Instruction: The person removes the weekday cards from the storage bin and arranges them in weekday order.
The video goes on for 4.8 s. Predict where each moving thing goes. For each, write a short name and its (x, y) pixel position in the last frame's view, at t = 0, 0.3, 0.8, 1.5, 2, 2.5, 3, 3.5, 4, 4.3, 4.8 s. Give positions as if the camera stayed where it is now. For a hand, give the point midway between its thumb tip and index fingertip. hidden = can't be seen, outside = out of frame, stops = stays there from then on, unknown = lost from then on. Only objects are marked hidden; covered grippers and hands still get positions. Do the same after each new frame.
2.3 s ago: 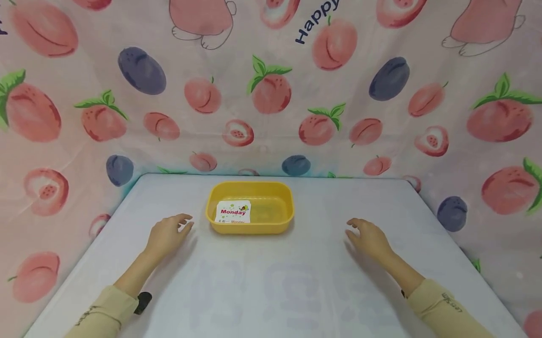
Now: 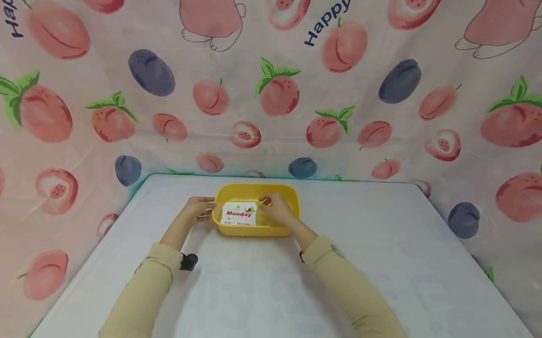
white Monday card: (239, 214) (239, 214) (239, 214) (239, 213) (238, 212) (244, 210) (249, 204) (256, 199) (266, 192) (277, 193) (295, 195)
right hand: (261, 203) (260, 204) (261, 207) (256, 206) (255, 205) (261, 202) (262, 199) (269, 195) (283, 189) (293, 189) (311, 191)

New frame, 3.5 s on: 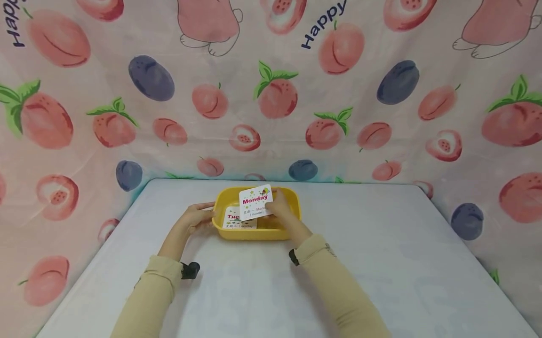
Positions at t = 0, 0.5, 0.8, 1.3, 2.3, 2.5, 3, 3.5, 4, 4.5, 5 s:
white Monday card: (256, 202) (266, 195) (277, 196) (295, 198) (320, 199) (320, 200) (319, 204) stops
right hand: (269, 198) (282, 192) (293, 191) (311, 194) (335, 198) (333, 198) (330, 202) (326, 207) (327, 210) (327, 211) (325, 201)

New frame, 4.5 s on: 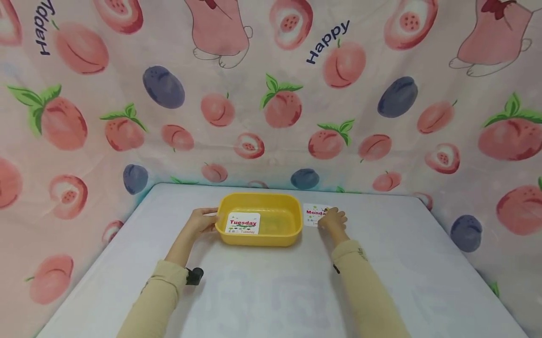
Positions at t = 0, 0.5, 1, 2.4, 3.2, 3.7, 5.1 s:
right hand: (328, 218) (326, 209) (322, 205) (288, 203) (265, 213) (261, 215) (256, 215)

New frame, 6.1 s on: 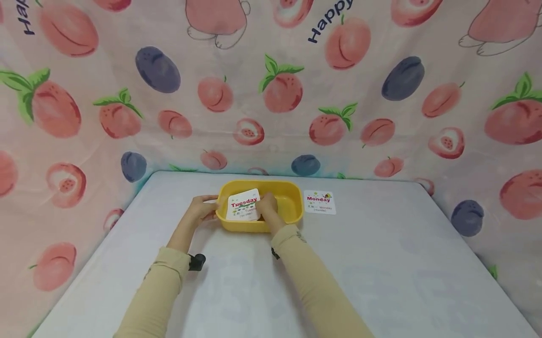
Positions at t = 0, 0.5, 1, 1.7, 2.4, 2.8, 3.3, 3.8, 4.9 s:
white Tuesday card: (245, 205) (246, 201) (251, 198) (263, 196) (283, 196) (297, 195) (311, 195) (333, 195) (353, 202)
right hand: (261, 203) (261, 200) (265, 193) (278, 189) (298, 191) (312, 191) (327, 191) (344, 192) (360, 199)

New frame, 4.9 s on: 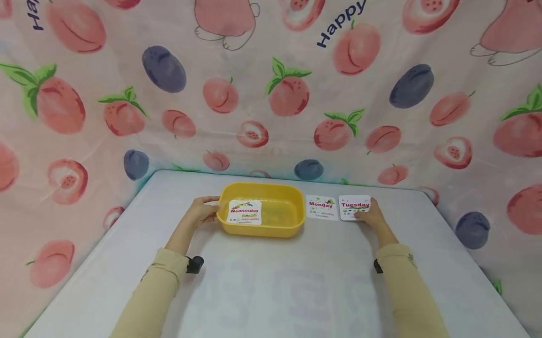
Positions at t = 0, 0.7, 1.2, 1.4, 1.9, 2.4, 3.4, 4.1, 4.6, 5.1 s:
right hand: (363, 205) (362, 209) (363, 214) (364, 213) (366, 206) (357, 201) (314, 192) (276, 199) (267, 206) (266, 207)

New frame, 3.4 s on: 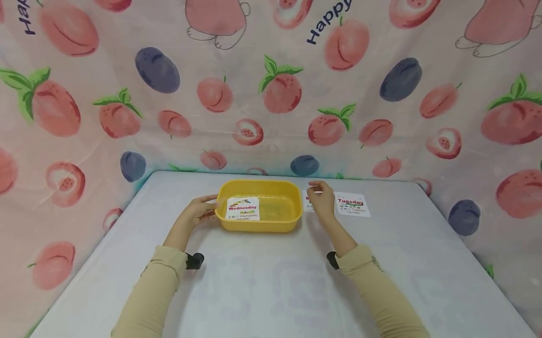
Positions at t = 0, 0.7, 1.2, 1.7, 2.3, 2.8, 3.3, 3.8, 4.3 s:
white Wednesday card: (242, 208) (242, 208) (242, 208) (242, 208) (240, 209) (240, 208) (241, 208) (245, 203) (254, 201)
right hand: (309, 188) (273, 196) (264, 202) (263, 204) (262, 203) (256, 205) (258, 204) (261, 200) (268, 193)

